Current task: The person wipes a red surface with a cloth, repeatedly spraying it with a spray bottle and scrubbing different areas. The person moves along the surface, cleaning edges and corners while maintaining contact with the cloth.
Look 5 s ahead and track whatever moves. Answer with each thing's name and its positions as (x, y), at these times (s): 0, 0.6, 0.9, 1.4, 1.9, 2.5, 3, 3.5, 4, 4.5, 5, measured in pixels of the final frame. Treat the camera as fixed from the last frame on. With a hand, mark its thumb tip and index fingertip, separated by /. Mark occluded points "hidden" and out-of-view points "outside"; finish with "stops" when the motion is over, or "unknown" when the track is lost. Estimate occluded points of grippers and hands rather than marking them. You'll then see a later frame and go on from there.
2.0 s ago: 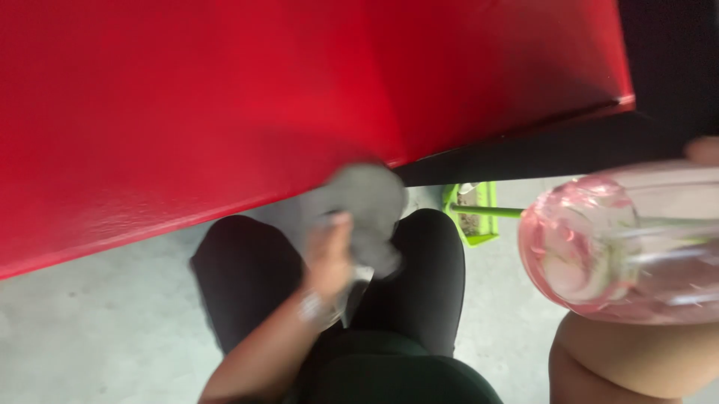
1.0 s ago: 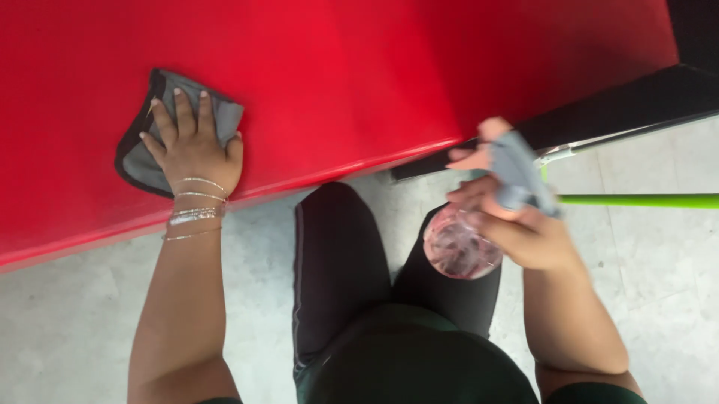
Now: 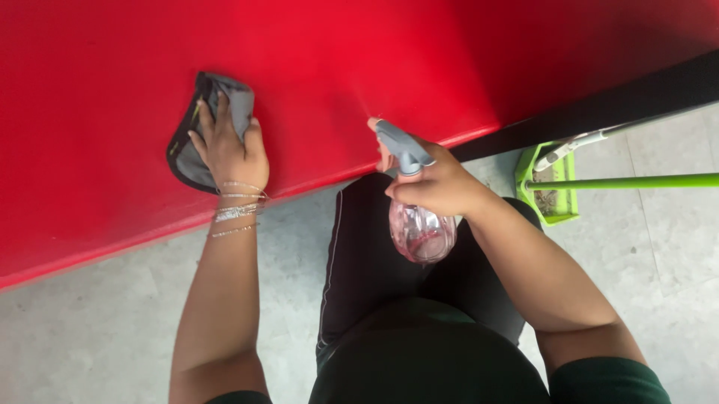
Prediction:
gray cleaning cloth: (211, 130) (228, 136) (236, 121) (222, 119) (386, 97) (290, 118) (349, 118) (381, 3) (261, 40) (306, 89) outside
pink spray bottle: (418, 204) (448, 165) (422, 179) (412, 198) (462, 185) (462, 195) (484, 196) (505, 127) (517, 57) outside outside
left hand: (256, 124)/(230, 96) (282, 139)/(254, 101) (288, 128)/(262, 87) (275, 118)/(246, 86) (429, 142)/(432, 94) (339, 161)/(340, 107) (391, 166)/(401, 111) (417, 44)/outside (313, 66)/(289, 7) (353, 131)/(353, 69) outside
right hand: (396, 195)/(372, 133) (432, 152)/(427, 115) (404, 166)/(391, 100) (394, 184)/(379, 124) (457, 190)/(453, 121) (453, 200)/(467, 106) (465, 216)/(461, 125) (478, 139)/(507, 72) (490, 29)/outside (362, 136)/(386, 76) (360, 121)/(392, 51)

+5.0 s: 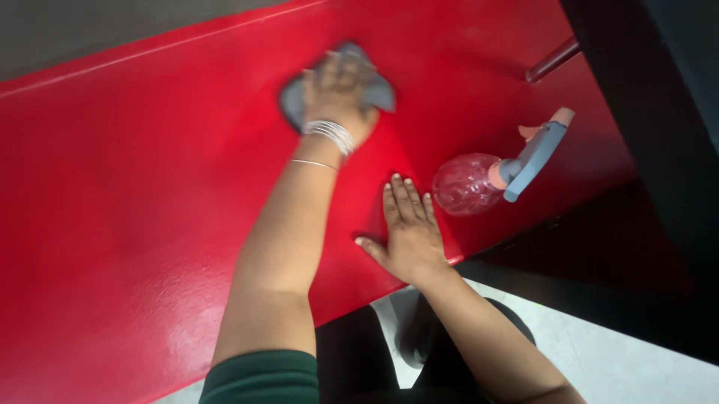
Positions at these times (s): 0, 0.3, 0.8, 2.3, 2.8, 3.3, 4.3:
gray cleaning cloth: (337, 90) (287, 56) outside (275, 30) (349, 214) (370, 208) (386, 249)
left hand: (370, 113)/(369, 66) (341, 82)/(323, 29) (428, 12)/outside (320, 39)/outside (386, 254)/(387, 213) (317, 307)/(295, 270) (286, 287)/(258, 256)
right hand: (359, 240)/(393, 183) (360, 209)/(392, 146) (359, 198)/(387, 133) (372, 202)/(406, 146) (396, 225)/(411, 186) (353, 243)/(352, 191) (354, 264)/(375, 225)

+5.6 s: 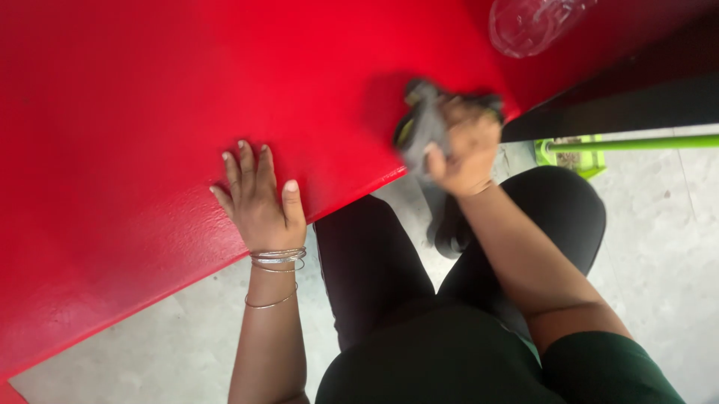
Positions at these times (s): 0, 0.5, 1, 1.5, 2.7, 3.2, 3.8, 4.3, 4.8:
gray cleaning cloth: (443, 127) (310, 150) (379, 41) (316, 38) outside outside outside outside outside
left hand: (292, 177)/(264, 148) (295, 172)/(252, 142) (307, 170)/(257, 141) (311, 176)/(260, 144) (319, 172)/(260, 143) (322, 169)/(265, 135) (326, 118)/(258, 71) (338, 108)/(271, 60) (321, 107)/(248, 59)
right hand: (418, 148)/(436, 126) (290, 181)/(281, 148) (348, 58)/(366, 4) (379, 6)/outside outside outside outside outside outside

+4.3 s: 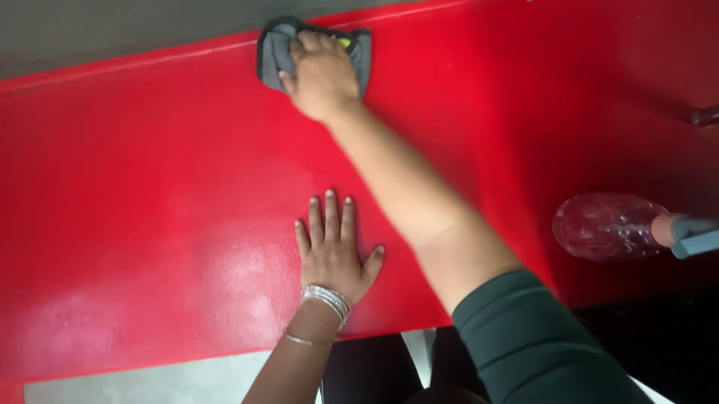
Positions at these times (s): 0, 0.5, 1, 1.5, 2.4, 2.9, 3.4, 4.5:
gray cleaning cloth: (313, 58) (467, 14) (307, 57) outside (452, 52) (401, 104) (512, 76) (429, 227)
left hand: (380, 247)/(343, 198) (367, 241)/(328, 192) (371, 236)/(332, 186) (367, 234)/(327, 185) (369, 238)/(330, 189) (370, 238)/(331, 190) (377, 251)/(342, 202) (369, 252)/(339, 215)
right hand: (285, 75)/(297, 46) (434, 4)/outside (283, 78)/(288, 39) outside (427, 60)/(444, 47) (377, 115)/(394, 88) (475, 65)/(498, 64) (408, 249)/(420, 217)

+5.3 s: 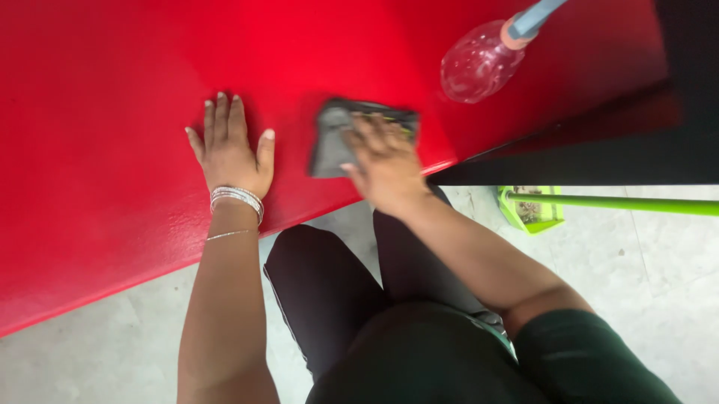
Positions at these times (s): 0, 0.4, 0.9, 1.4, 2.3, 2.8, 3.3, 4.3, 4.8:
gray cleaning cloth: (362, 137) (381, 131) (422, 138) (514, 100) (418, 134) (498, 101) (414, 155) (243, 206) (263, 200)
left hand: (270, 131)/(235, 98) (404, 180)/(381, 129) (460, 179)/(447, 125) (518, 136)/(536, 108) (452, 180)/(438, 124) (519, 141)/(526, 123) (435, 202)/(445, 164) (285, 221)/(255, 195) (309, 213)/(276, 190)
right hand: (350, 162)/(351, 124) (368, 160)/(376, 120) (458, 222)/(481, 178) (484, 152)/(514, 99) (439, 134)/(458, 94) (492, 166)/(494, 135) (510, 169)/(504, 141) unknown

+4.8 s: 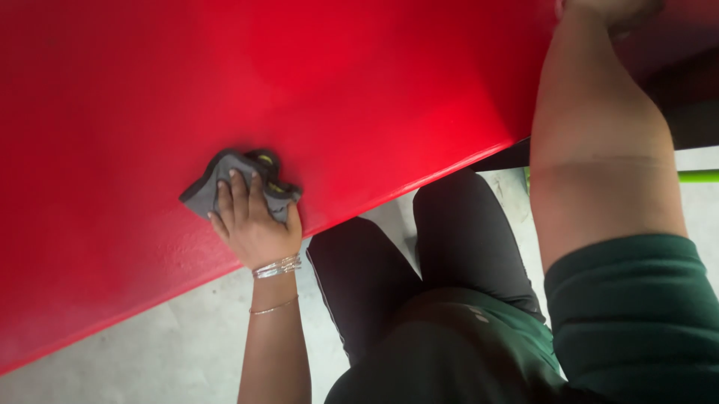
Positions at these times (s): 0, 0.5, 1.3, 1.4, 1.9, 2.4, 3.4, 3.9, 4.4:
gray cleaning cloth: (242, 189) (236, 188) (304, 198) (244, 228) (275, 233) (159, 278) (130, 294) (307, 179) (269, 191)
pink spray bottle: hidden (403, 28) (325, 57) (325, 57) (325, 57) (325, 57) hidden hidden (407, 105)
left hand: (293, 199)/(256, 176) (289, 204)/(247, 171) (355, 224)/(312, 184) (304, 233)/(247, 214) (331, 224)/(286, 210) (213, 265)/(161, 265) (151, 309)/(110, 278) (375, 208)/(345, 167) (299, 211)/(282, 190)

